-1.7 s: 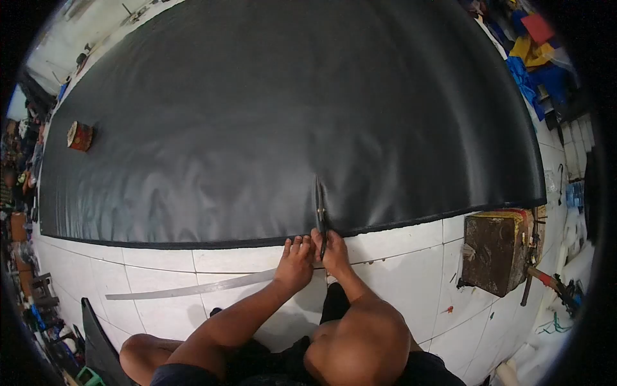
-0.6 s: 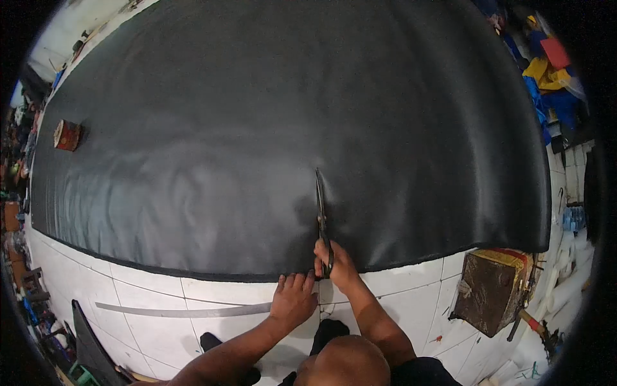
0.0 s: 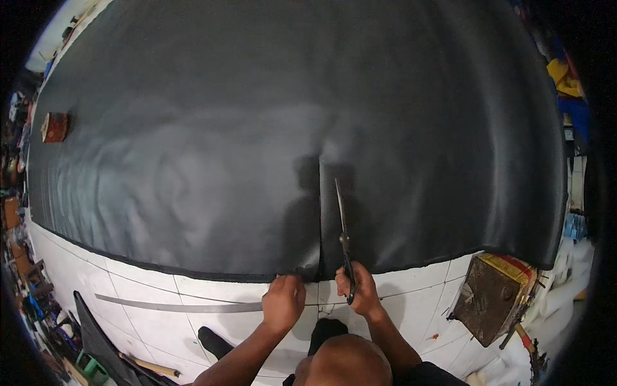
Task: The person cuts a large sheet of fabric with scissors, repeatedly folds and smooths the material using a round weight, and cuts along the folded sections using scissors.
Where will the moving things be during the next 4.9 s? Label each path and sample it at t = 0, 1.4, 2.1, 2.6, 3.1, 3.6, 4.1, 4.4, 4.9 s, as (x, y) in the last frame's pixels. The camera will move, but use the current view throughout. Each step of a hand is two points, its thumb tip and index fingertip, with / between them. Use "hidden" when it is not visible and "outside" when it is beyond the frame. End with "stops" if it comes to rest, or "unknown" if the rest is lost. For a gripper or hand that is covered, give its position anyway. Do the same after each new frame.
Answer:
black-handled scissors: (344, 241) (321, 229) (320, 226) (320, 224) (324, 210) (322, 200) (321, 191) (320, 172) (320, 136)
large black fabric sheet on a roll: (381, 135) (378, 133) (383, 108) (389, 121) (389, 124) (387, 121) stops
left hand: (298, 286)/(298, 280) (294, 291)/(294, 277) (297, 291)/(296, 281) (296, 291)/(296, 279) (295, 292)/(295, 280) (300, 292)/(297, 278) (318, 301)/(321, 270) (311, 296)/(321, 270) (313, 298)/(320, 268)
right hand: (337, 277)/(340, 276) (317, 260)/(316, 267) (311, 254)/(312, 264) (311, 255)/(312, 261) (317, 237)/(314, 250) (310, 227)/(316, 239) (311, 217)/(314, 231) (310, 189)/(312, 207) (310, 151)/(315, 173)

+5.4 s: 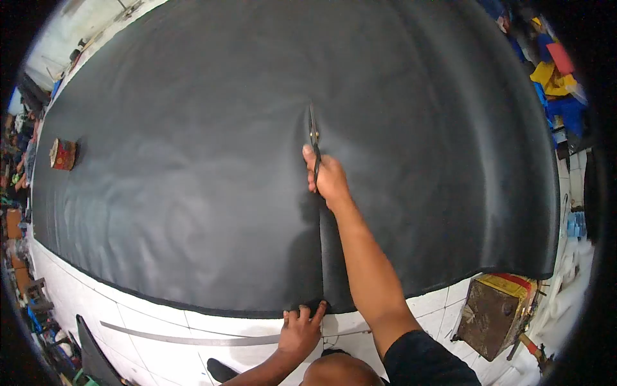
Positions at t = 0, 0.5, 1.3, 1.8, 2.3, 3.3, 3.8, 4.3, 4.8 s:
black-handled scissors: (314, 141) (305, 100) (304, 61) (297, 33) (297, 5) outside outside outside outside
left hand: (316, 328)/(324, 304) (317, 329)/(324, 303) (291, 139)/(274, 121) (292, 145)/(275, 126) (291, 147)/(275, 125) (281, 26)/(269, 18) (282, 29)/(270, 20) (283, 30)/(271, 23) (283, 32)/(270, 27)
right hand: (303, 148)/(311, 171) (295, 101)/(302, 123) (295, 84)/(302, 109) (295, 88)/(303, 107) (292, 47)/(301, 63) (289, 20)/(296, 36) outside/(295, 4) outside outside

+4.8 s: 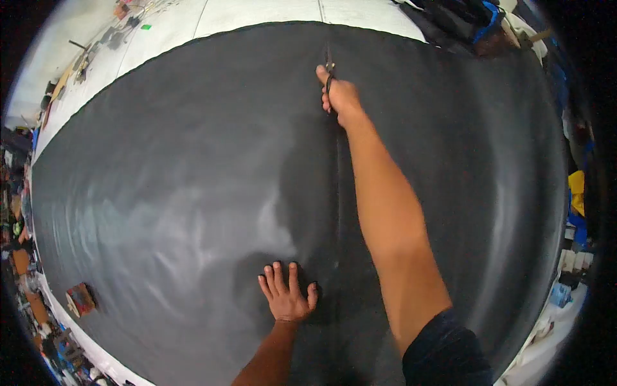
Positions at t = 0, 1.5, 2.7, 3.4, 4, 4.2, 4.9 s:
black-handled scissors: (331, 71) (391, 354) outside stops
large black fabric sheet on a roll: (434, 222) (434, 222) (434, 222) outside hidden hidden hidden
left hand: (311, 285)/(291, 267) (320, 375)/(312, 364) outside outside unknown
right hand: (316, 68)/(323, 90) (374, 356)/(396, 353) outside outside unknown

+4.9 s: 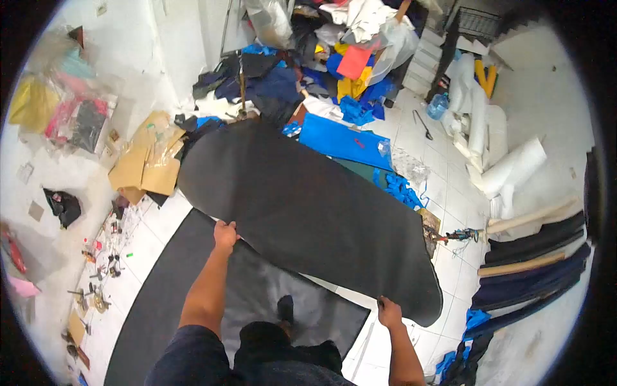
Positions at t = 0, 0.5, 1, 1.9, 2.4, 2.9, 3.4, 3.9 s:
large black fabric sheet on a roll: (308, 212) (302, 303) (237, 358) outside outside outside (223, 382) (219, 375)
left hand: (233, 222)/(228, 225) (173, 310)/(172, 309) (142, 358)/(140, 358) outside outside outside (166, 370)/(170, 370) (177, 375)/(181, 377)
right hand: (379, 305)/(379, 299) outside/(319, 385) outside outside outside outside outside outside

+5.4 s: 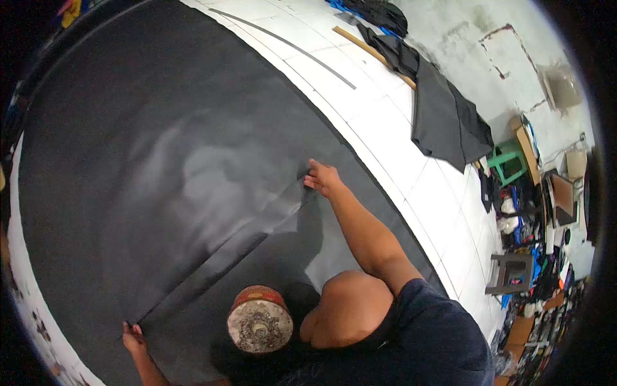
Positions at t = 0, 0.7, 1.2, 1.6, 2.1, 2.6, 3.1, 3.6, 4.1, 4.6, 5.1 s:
large black fabric sheet on a roll: (164, 145) (178, 138) (184, 144) (187, 139) (191, 139) (191, 137) (191, 137) (189, 140) (190, 139) (111, 213) (97, 234)
left hand: (122, 321)/(127, 320) (129, 330)/(135, 330) (141, 332)/(138, 331) (137, 332)/(141, 331) (142, 337)/(142, 335) (148, 339)/(140, 332) (145, 338)/(146, 333) (142, 337)/(145, 335) (137, 337)/(140, 337) (133, 348)/(130, 348) (125, 351)/(130, 355)
right hand: (309, 159)/(312, 165) (329, 165)/(336, 169) (323, 163)/(338, 156) (346, 154)/(355, 159) (345, 154)/(351, 162) (345, 155)/(353, 165) (346, 155)/(353, 153) (348, 154)/(353, 155) (290, 214)/(291, 200) (269, 255)/(263, 226) (273, 250)/(267, 223)

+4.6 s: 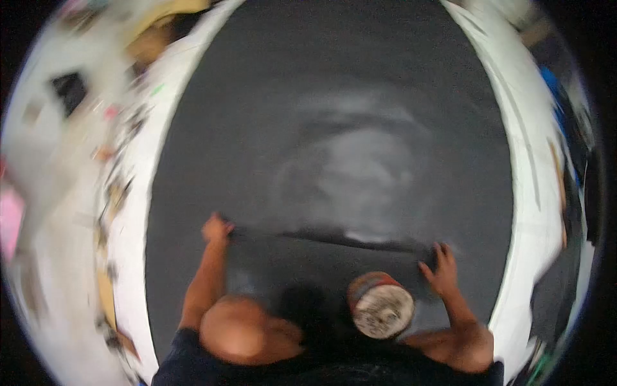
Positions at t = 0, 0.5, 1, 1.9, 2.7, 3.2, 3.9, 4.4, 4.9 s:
large black fabric sheet on a roll: (337, 121) (307, 119) (327, 138) (367, 141) (386, 134) (389, 135) (359, 100) stops
round red tin weight: (381, 306) (381, 306) (381, 306) (381, 306) (381, 306) (381, 306) (377, 304) (393, 275) (410, 216)
left hand: (227, 219)/(223, 216) (212, 212)/(211, 218) (275, 234)/(273, 215) (276, 232)/(277, 213) (273, 232)/(275, 212) (275, 232)/(275, 212) (284, 230)/(276, 202) (287, 229)/(280, 198) (289, 229)/(280, 197)
right hand: (423, 267)/(438, 245) (426, 266)/(439, 245) (432, 258)/(439, 244) (433, 252)/(437, 235) (432, 253)/(438, 234) (432, 254)/(438, 235) (380, 332)/(382, 312) (399, 287)/(413, 278) (417, 212)/(428, 209)

